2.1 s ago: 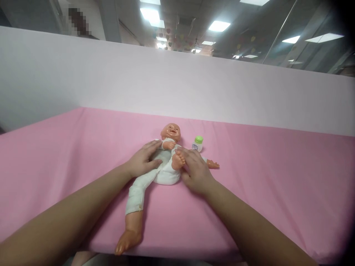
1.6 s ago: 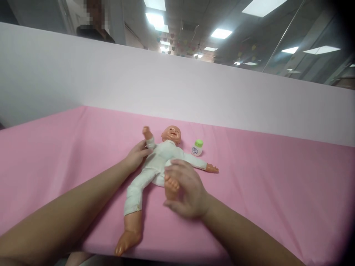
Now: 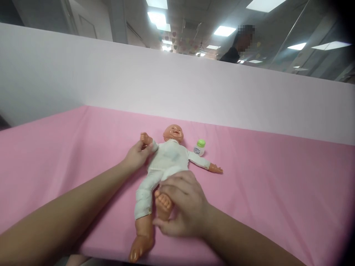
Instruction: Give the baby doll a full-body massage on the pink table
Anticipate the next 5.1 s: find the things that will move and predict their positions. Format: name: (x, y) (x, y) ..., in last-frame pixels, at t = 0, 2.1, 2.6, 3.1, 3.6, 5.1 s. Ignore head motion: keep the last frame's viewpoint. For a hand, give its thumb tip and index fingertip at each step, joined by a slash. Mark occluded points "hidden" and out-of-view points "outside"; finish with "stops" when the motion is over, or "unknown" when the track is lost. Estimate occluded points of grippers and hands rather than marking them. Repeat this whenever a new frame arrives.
baby doll with white cloth body: (169, 162) (165, 167) (164, 166) (163, 166) (165, 167) (163, 173)
left hand: (153, 144)/(152, 143) (144, 140)/(142, 139) (163, 159)/(166, 147) (153, 145)/(150, 142) (145, 139)/(144, 141) (142, 138)/(141, 145)
right hand: (155, 222)/(159, 194) outside/(152, 252) (159, 210)/(162, 182) (156, 223)/(160, 189) outside/(160, 247) outside

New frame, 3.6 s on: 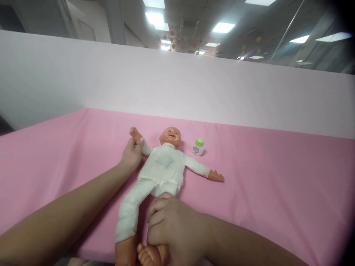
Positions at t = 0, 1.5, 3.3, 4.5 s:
left hand: (143, 139)/(143, 141) (140, 138)/(140, 145) (157, 151)/(157, 144) unknown
right hand: outside/(158, 248) outside (169, 210)/(168, 193) (154, 259)/(145, 228)

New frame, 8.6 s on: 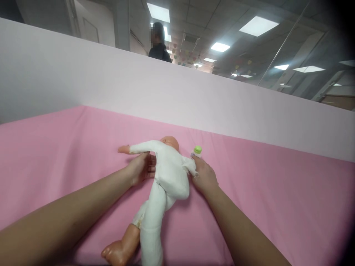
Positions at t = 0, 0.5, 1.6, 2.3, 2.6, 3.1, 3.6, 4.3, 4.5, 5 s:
baby doll with white cloth body: (169, 174) (172, 173) (169, 164) (170, 162) (172, 163) (170, 173) stops
left hand: (155, 151)/(158, 161) (170, 178)/(160, 145) (156, 176)/(172, 161) (160, 195)/(167, 159) (166, 180)/(167, 161) (169, 177)/(165, 170) (170, 179)/(166, 156) (170, 177)/(167, 161) (169, 185)/(174, 176) (161, 166)/(163, 163)
right hand: (192, 170)/(192, 156) (187, 170)/(188, 163) (171, 187)/(179, 159) (181, 188)/(181, 158) (180, 172)/(183, 163) (178, 175)/(183, 179) (171, 177)/(176, 159) (174, 173)/(180, 156) stops

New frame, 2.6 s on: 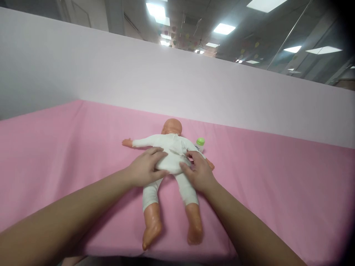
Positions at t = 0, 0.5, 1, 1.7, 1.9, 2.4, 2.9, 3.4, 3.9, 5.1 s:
baby doll with white cloth body: (172, 155) (171, 165) stops
left hand: (167, 173)/(168, 154) (170, 169)/(165, 162) (172, 171)/(167, 148) (171, 170)/(167, 153) (170, 178)/(175, 169) (161, 159)/(163, 156) (163, 165)/(166, 164) (163, 186)/(165, 190) (168, 180)/(164, 185) (167, 171)/(169, 170)
right hand: (181, 164)/(184, 155) (179, 167)/(184, 171) (172, 170)/(177, 151) (175, 166)/(181, 148) (176, 165)/(181, 148) (177, 165)/(181, 149) (182, 166)/(179, 159) (174, 186)/(173, 191) (175, 180)/(174, 184) (176, 173)/(171, 167)

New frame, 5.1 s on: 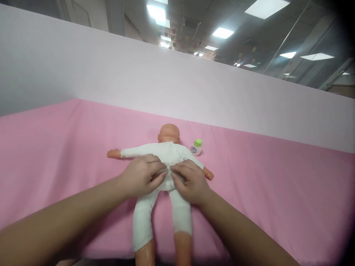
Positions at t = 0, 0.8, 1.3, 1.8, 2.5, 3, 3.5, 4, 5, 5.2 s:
left hand: (164, 174)/(166, 173) (163, 175)/(168, 176) (164, 173)/(168, 172) (164, 171)/(167, 167) (164, 171)/(168, 164) (164, 169)/(170, 163) (164, 160)/(164, 162) (166, 160)/(166, 162) (165, 159)/(168, 158) (165, 158)/(168, 154)
right hand: (173, 176)/(169, 170) (170, 177)/(165, 172) (171, 176)/(166, 167) (172, 176)/(167, 165) (171, 177)/(168, 163) (167, 176)/(165, 160) (169, 161)/(166, 163) (170, 161)/(167, 159) (170, 162)/(167, 153) (170, 161)/(167, 151)

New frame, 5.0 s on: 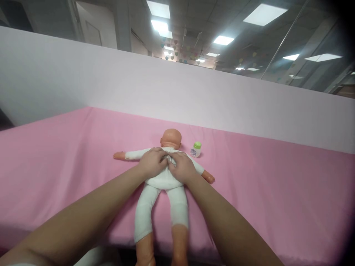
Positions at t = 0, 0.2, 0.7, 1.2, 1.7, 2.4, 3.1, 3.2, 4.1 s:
left hand: (166, 159)/(169, 158) (166, 158)/(169, 154) (165, 158)/(169, 154) (166, 158)/(170, 154) (166, 158)/(169, 154) (167, 159)/(170, 153) (168, 158)/(171, 149) stops

